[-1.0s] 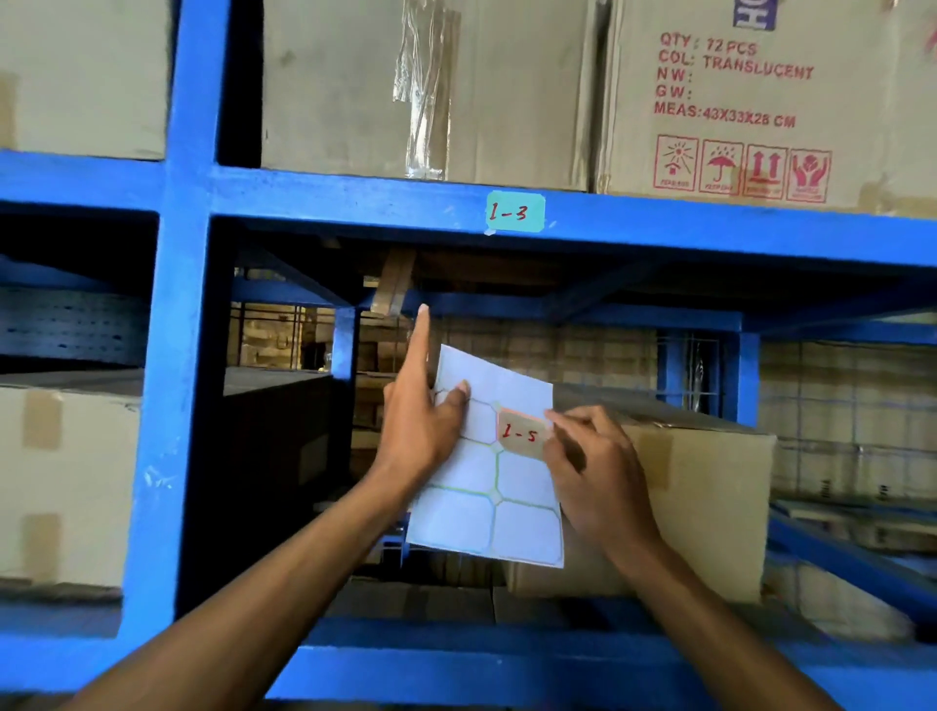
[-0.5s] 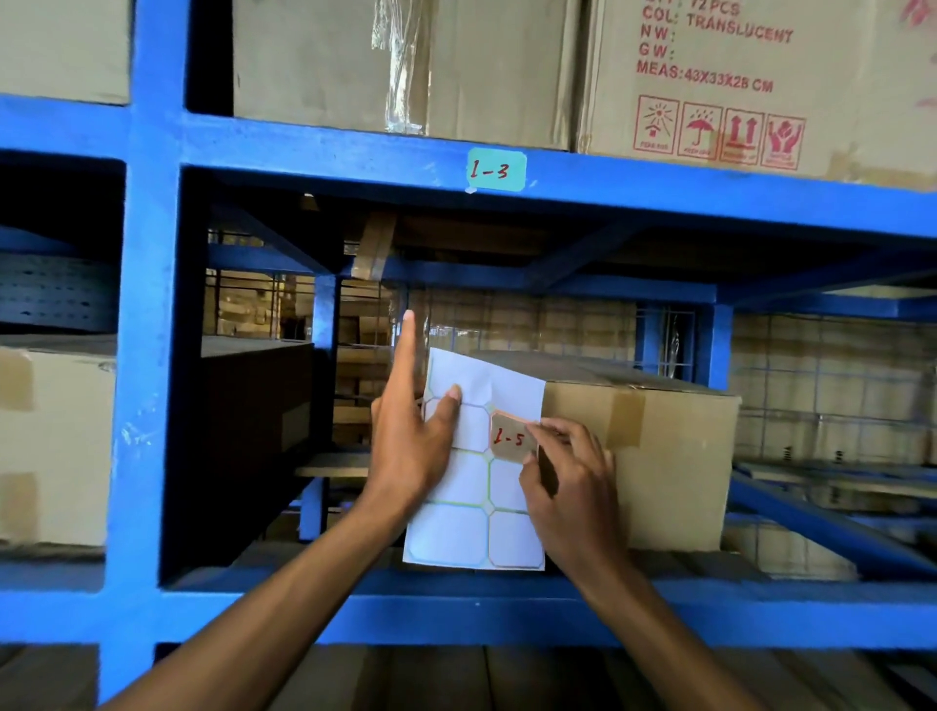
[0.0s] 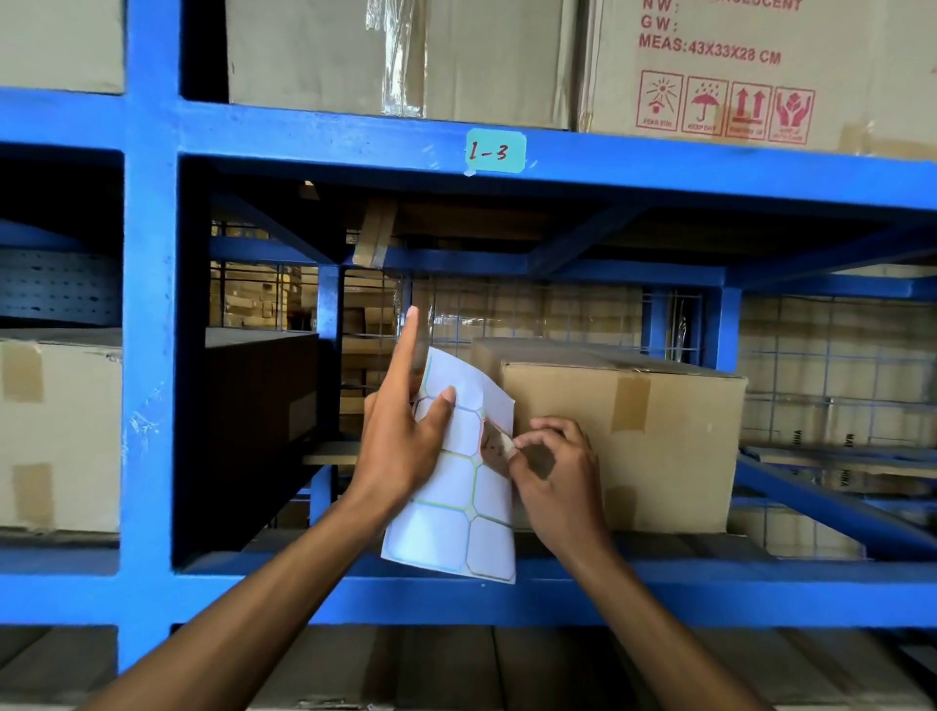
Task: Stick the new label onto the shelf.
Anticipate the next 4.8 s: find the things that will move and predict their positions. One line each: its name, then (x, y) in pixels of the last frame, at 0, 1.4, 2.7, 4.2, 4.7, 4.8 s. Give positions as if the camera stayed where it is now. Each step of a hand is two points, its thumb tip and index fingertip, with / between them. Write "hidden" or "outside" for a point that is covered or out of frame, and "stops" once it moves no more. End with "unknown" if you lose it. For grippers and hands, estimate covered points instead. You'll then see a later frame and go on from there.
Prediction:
white label backing sheet: (455, 475) outside outside outside outside outside
tan sticker label marked 1-5: (496, 447) (512, 610) (513, 605) stops
left hand: (448, 384)/(414, 302) (460, 672)/(494, 575) (431, 662)/(483, 581) outside/(479, 615) outside outside
right hand: (510, 451)/(508, 446) (532, 599)/(528, 599) (536, 586)/(542, 592) (550, 628)/(549, 593) outside outside

